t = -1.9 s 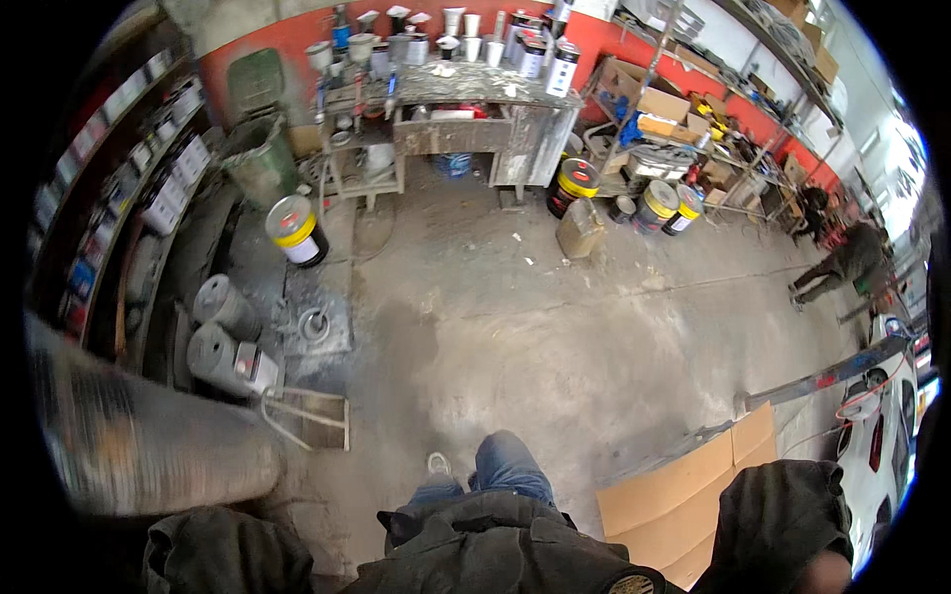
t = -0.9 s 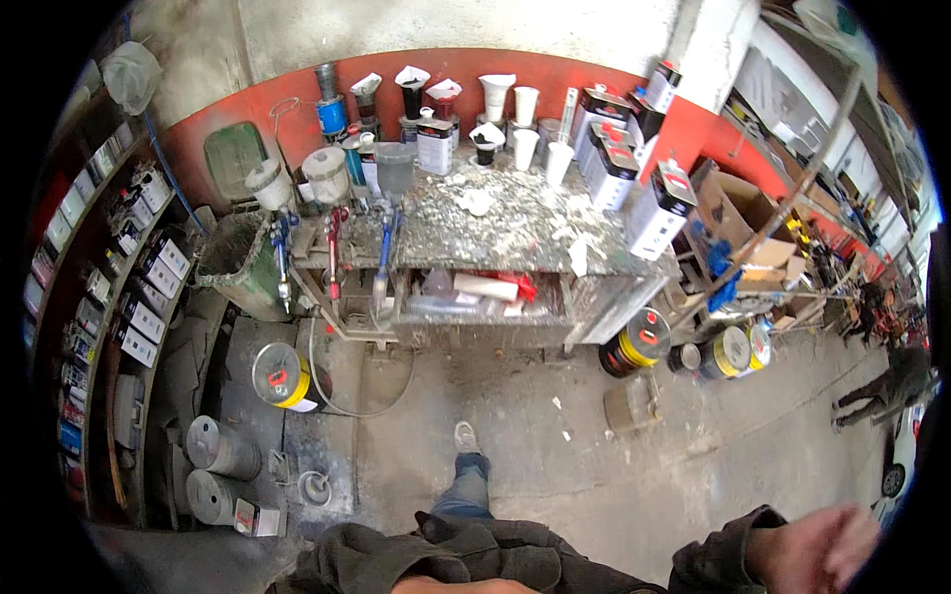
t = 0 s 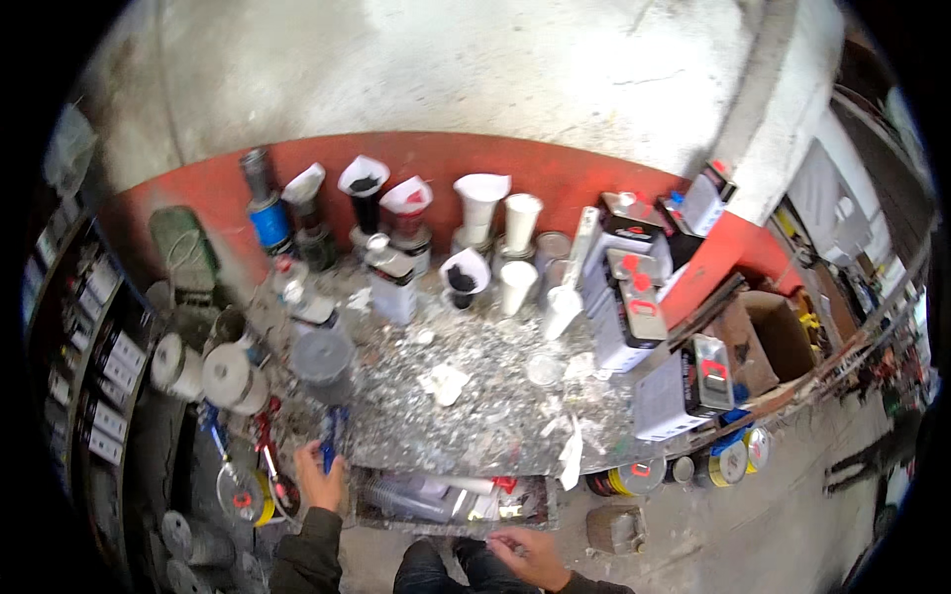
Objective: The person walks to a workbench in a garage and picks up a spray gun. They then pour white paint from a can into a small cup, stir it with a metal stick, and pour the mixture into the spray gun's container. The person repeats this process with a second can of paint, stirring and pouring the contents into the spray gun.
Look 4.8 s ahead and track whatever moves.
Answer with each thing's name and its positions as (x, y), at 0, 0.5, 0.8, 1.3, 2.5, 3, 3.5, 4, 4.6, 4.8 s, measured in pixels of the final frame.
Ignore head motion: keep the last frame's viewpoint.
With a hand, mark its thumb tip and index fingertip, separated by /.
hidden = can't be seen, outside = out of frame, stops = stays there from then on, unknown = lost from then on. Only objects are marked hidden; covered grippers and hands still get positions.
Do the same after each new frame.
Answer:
blue spray gun with gray cup: (331, 408) (326, 391) (322, 381) (317, 363) (548, 568) (556, 542) (528, 522) (480, 520) (468, 532) (448, 526)
round gray plastic lid: (321, 353) (325, 353) (327, 352) (331, 351) outside (591, 543) (414, 484) (174, 266) (188, 244) (173, 254)
left hand: (339, 462)/(320, 444) (340, 426)/(330, 418) (335, 420)/(322, 408) (326, 433)/(315, 416) outside/(573, 592) (553, 560)/(577, 502) (433, 494)/(423, 428) (167, 275)/(185, 279) (180, 243)/(188, 271) (159, 255)/(159, 279)
right hand: (495, 543)/(494, 536) (482, 524)/(482, 516) (447, 530)/(452, 524) (419, 530)/(421, 521) (533, 583)/(546, 553) (528, 576)/(556, 543) (521, 549)/(531, 528) (470, 545)/(481, 531) (468, 560)/(478, 545) (461, 552)/(465, 531)

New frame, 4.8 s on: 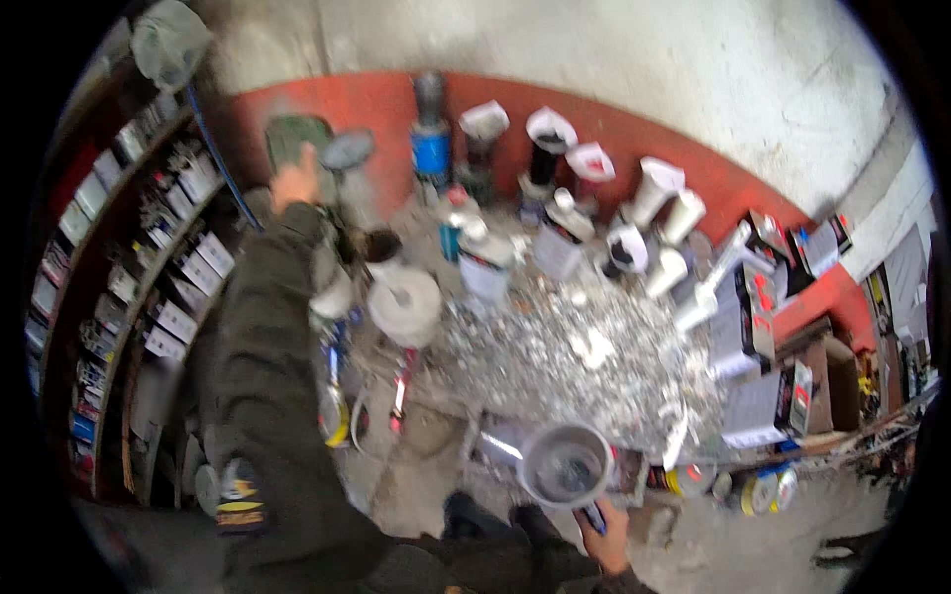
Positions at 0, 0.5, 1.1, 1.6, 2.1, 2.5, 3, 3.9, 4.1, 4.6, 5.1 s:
blue spray gun with gray cup: (575, 487) (509, 514) outside outside (356, 592) (341, 517) (319, 471) (262, 495) (248, 500) (239, 510) (240, 492)
left hand: (310, 148)/(299, 174) (470, 570)/(464, 566) outside outside outside outside outside outside outside outside outside
right hand: (575, 513)/(586, 493) (533, 525)/(515, 507) outside/(433, 593) outside (368, 586)/(355, 581) (363, 512)/(351, 501) (339, 462)/(324, 457) (276, 502)/(286, 498) (264, 508)/(275, 504) (252, 518)/(263, 512) (246, 500)/(260, 494)

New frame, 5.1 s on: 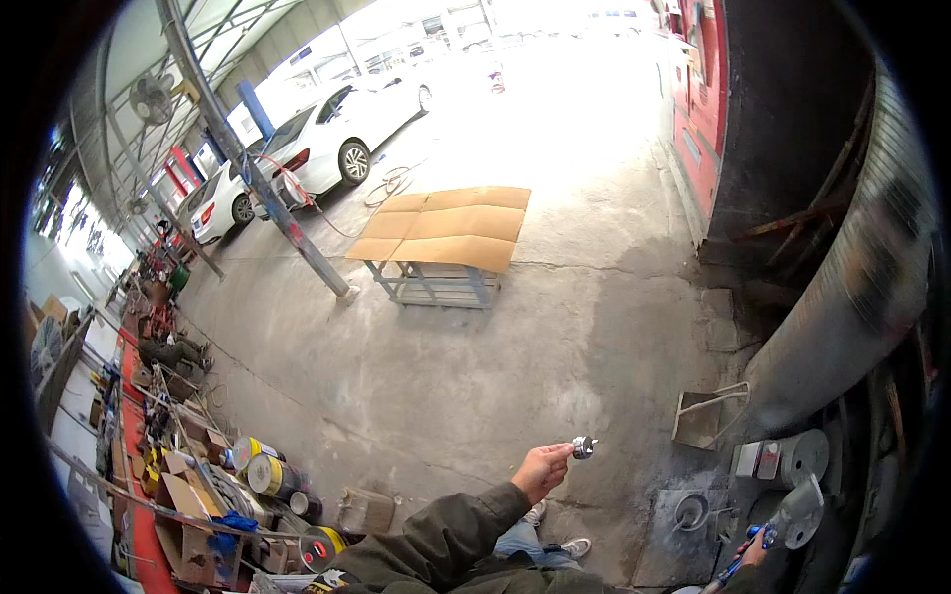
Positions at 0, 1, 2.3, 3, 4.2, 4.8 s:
blue spray gun with gray cup: (773, 532) hidden (777, 523) outside (323, 593) (314, 532)
silver spray gun air cap: (582, 447) (578, 436) (615, 441) outside outside (343, 555)
left hand: (569, 447)/(576, 449) (564, 437)/(575, 437) (601, 432)/(612, 437) outside outside (334, 563)/(337, 554)
right hand: (767, 526)/(751, 542) (753, 488)/(749, 505) (764, 537)/(751, 525) outside outside (334, 532)/(340, 539)

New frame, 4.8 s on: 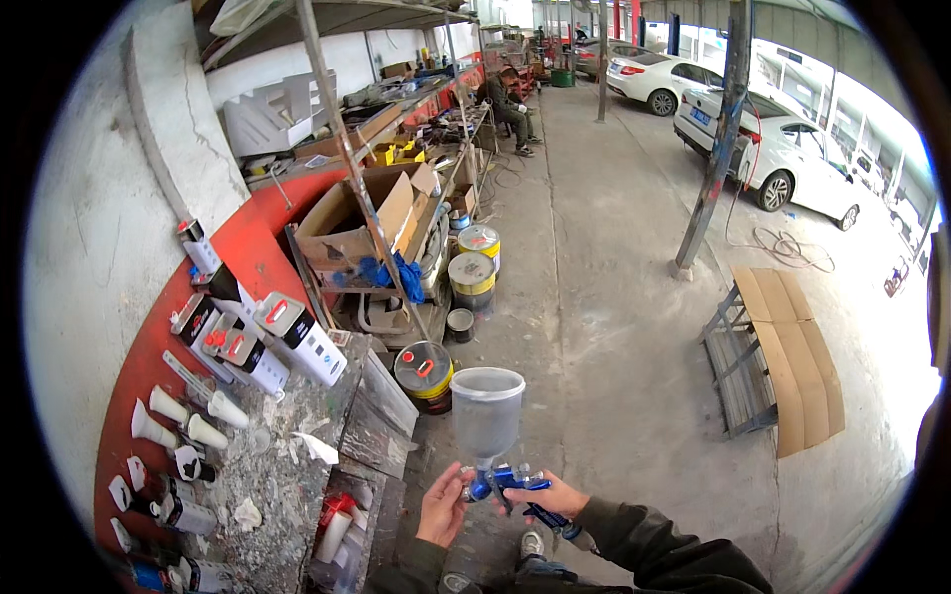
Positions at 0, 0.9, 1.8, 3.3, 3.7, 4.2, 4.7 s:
blue spray gun with gray cup: (489, 460) (488, 450) (479, 462) (467, 474) (474, 472) (481, 466) (523, 450)
left hand: (450, 477)/(464, 474) (454, 470)/(467, 469) (457, 500)/(460, 484) (446, 485)/(454, 500) (458, 480)/(461, 499) (463, 476)/(479, 480) (440, 507)/(455, 507)
right hand: (507, 493)/(495, 491) (512, 477)/(500, 479) (502, 491)/(486, 491) (504, 502)/(487, 491) (514, 507)/(497, 481) (511, 504)/(499, 471) (545, 482)/(543, 480)

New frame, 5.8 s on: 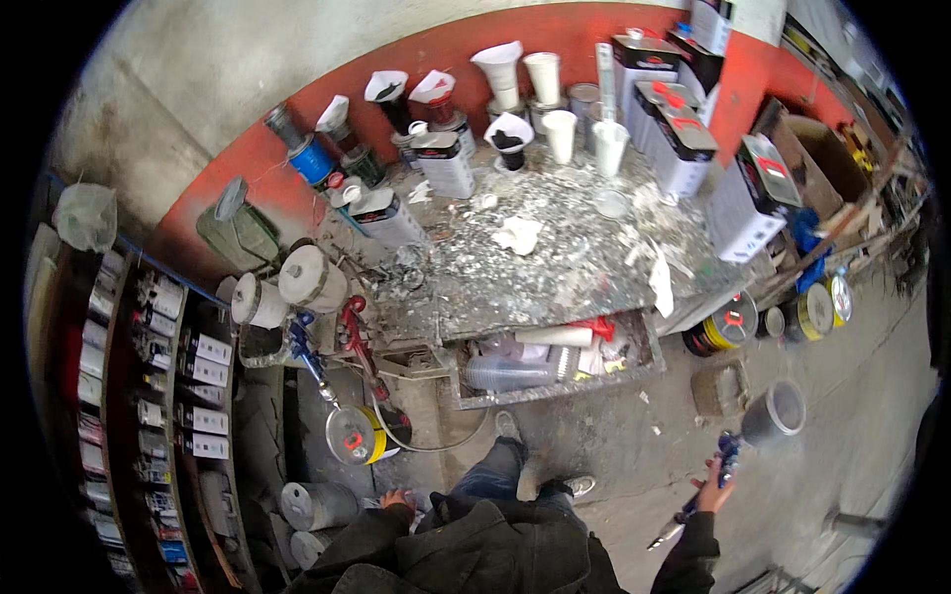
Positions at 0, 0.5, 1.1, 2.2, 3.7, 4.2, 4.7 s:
blue spray gun with gray cup: (743, 440) (443, 319) (412, 277) stops
left hand: (413, 504)/(407, 493) (406, 500)/(414, 504) (411, 517)/(423, 523) (521, 426)/(517, 404) (545, 342)/(549, 332) (608, 191)/(581, 174) (614, 179)/(598, 166)
right hand: (716, 460)/(720, 453) (445, 368)/(449, 358) (420, 335)/(439, 303) (608, 404)/(601, 396) (603, 403)/(606, 405) (593, 375)/(588, 380) (677, 194)/(686, 173)

